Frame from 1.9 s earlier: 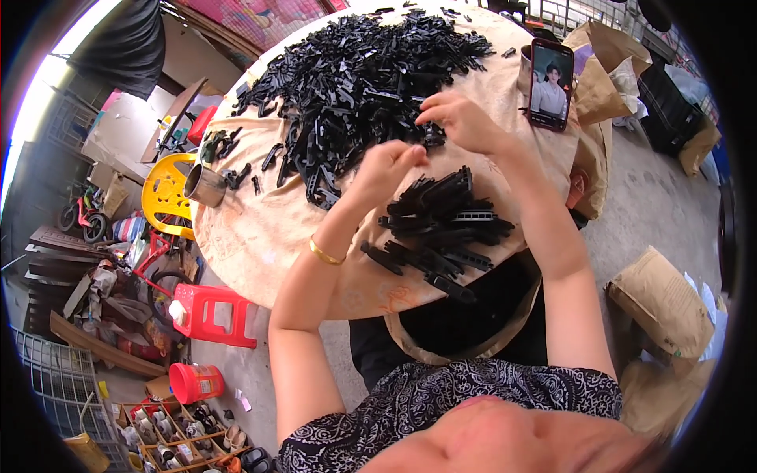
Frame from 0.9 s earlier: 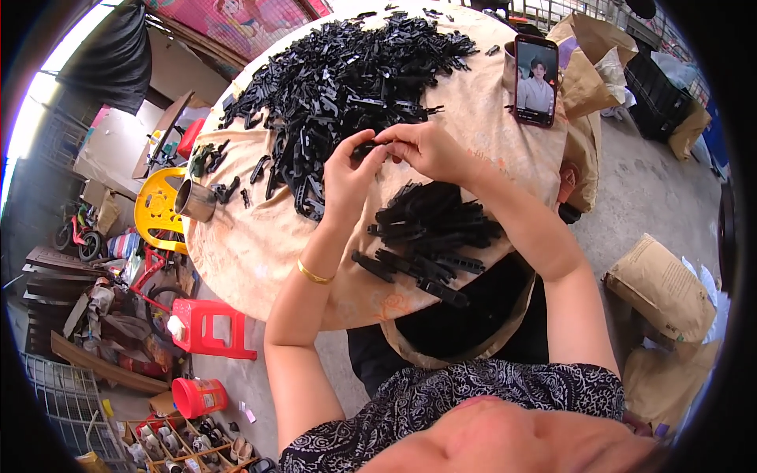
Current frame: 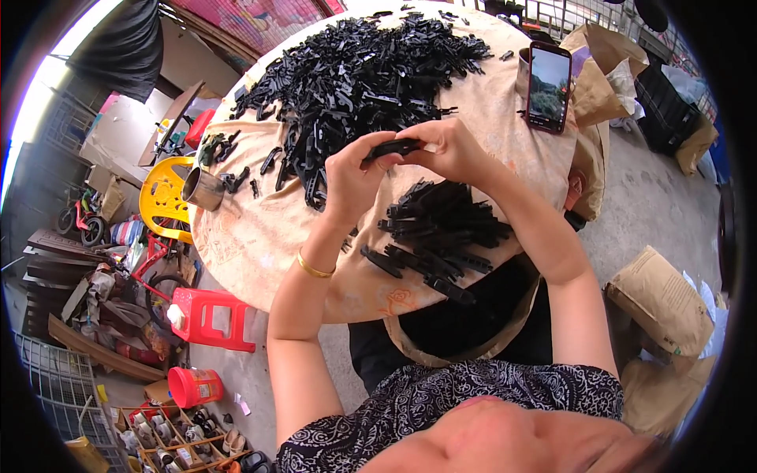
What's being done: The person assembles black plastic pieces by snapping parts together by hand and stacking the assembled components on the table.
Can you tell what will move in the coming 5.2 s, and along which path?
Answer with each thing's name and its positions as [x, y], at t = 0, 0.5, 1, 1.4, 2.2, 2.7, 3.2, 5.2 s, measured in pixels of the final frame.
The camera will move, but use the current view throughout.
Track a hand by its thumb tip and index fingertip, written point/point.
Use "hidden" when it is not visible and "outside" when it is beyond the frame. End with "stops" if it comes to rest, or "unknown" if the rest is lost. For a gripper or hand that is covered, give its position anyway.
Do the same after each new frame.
black plastic piece: [392, 149] [411, 169] hidden hidden hidden hidden hidden hidden
black plastic piece: hidden hidden hidden [386, 142] [394, 147] [414, 169] hidden hidden
left hand: [396, 157]/[390, 134] [414, 176]/[417, 159] [407, 140]/[388, 120] [393, 145]/[387, 131] [391, 154]/[388, 137] [412, 175]/[412, 159] [411, 149]/[396, 150] [412, 143]/[415, 141]
right hand: [407, 161]/[399, 138] [432, 100]/[427, 92] [435, 123]/[433, 104] [408, 125]/[407, 118] [407, 160]/[400, 139] [424, 120]/[411, 114] [424, 134]/[429, 129] [425, 132]/[427, 123]

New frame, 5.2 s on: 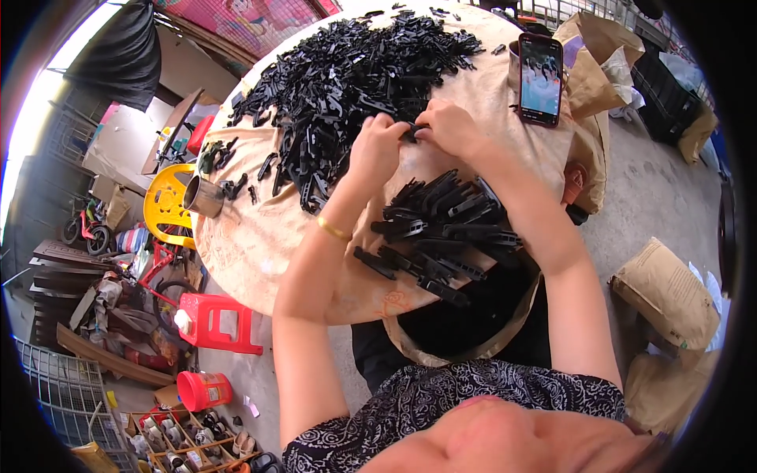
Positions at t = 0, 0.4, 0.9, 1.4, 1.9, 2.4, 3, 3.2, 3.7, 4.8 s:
black plastic piece: hidden [400, 117] [384, 147] [387, 145] [393, 145] [398, 142] [399, 142] [397, 143] hidden hidden
left hand: [407, 143]/[410, 141] [401, 123]/[399, 116] [371, 131]/[383, 141] [374, 130]/[385, 142] [388, 133]/[393, 135] [394, 153]/[390, 137] [399, 154]/[390, 134] [398, 155]/[394, 138] [418, 161]/[420, 169] [393, 155]/[387, 130]
right hand: [421, 131]/[422, 122] [437, 135]/[438, 127] [431, 129]/[427, 119] [409, 131]/[403, 124] [400, 142]/[403, 133] [406, 157]/[400, 133] [411, 151]/[404, 134] [411, 153]/[405, 136] [421, 147]/[422, 140] [403, 154]/[398, 133]

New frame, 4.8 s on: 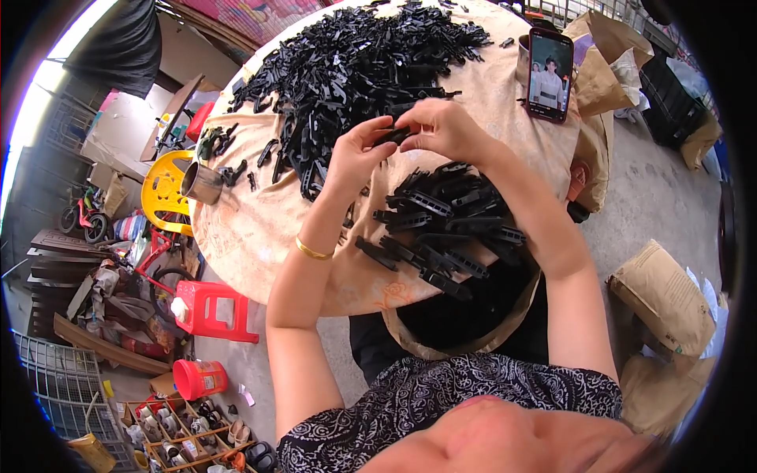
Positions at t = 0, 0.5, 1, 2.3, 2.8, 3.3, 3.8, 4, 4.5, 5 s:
black plastic piece: hidden hidden hidden hidden [388, 124] [382, 137] [397, 139] [396, 137] [430, 176] hidden
left hand: [394, 144]/[389, 118] [392, 151]/[389, 126] [396, 146]/[388, 123] [410, 108]/[404, 106] [378, 129]/[376, 120] [391, 146]/[385, 125] [393, 151]/[391, 132] [392, 147]/[389, 127] [433, 187]/[436, 168] [408, 132]/[416, 125]
right hand: [405, 144]/[400, 122] [407, 151]/[404, 130] [407, 143]/[404, 121] [439, 109]/[437, 101] [417, 115]/[414, 108] [405, 140]/[400, 129] [408, 151]/[405, 133] [405, 147]/[404, 128] [430, 102]/[429, 95] [431, 120]/[433, 116]

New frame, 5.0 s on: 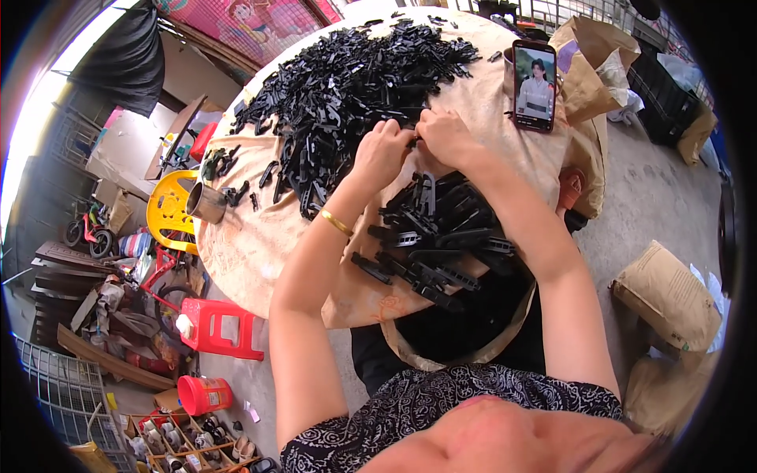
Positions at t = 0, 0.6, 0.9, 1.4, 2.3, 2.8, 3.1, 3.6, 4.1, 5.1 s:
black plastic piece: hidden hidden hidden hidden hidden [386, 134] [389, 149] [388, 152] [387, 153] hidden
left hand: [402, 150]/[410, 143] [376, 163]/[378, 157] [377, 163]/[384, 152] [381, 162]/[381, 146] [398, 150]/[404, 150] [379, 142]/[380, 138] [373, 147]/[379, 142] [386, 159]/[382, 142] [387, 159]/[382, 144] [409, 119]/[407, 119]
right hand: [424, 137]/[426, 134] [402, 134]/[400, 129] [401, 153]/[393, 146] [398, 169]/[392, 145] [420, 135]/[421, 128] [408, 120]/[409, 101] [397, 148]/[393, 136] [398, 163]/[391, 140] [401, 159]/[394, 146] [440, 127]/[443, 125]

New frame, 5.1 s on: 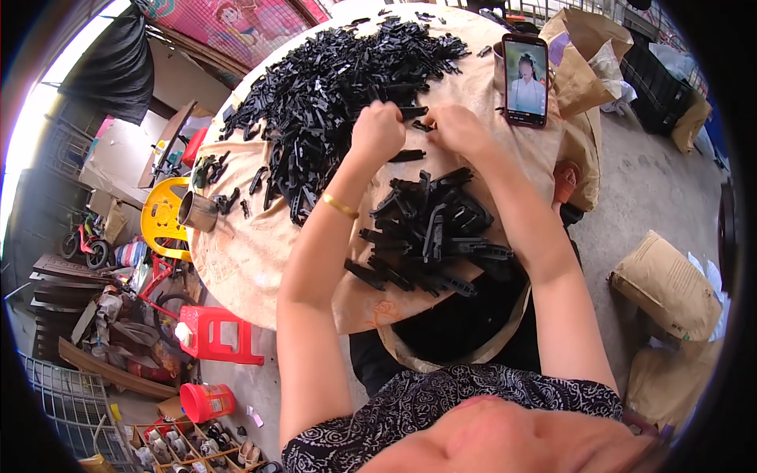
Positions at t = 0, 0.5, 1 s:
black plastic piece: [412, 112] [367, 156] [369, 147]
small black plastic part: [422, 127] [382, 154] [378, 149]
left hand: [397, 119]/[395, 119] [360, 140]/[366, 142] [377, 154]/[376, 146]
right hand: [429, 126]/[432, 123] [399, 148]/[385, 146] [391, 146]/[385, 140]

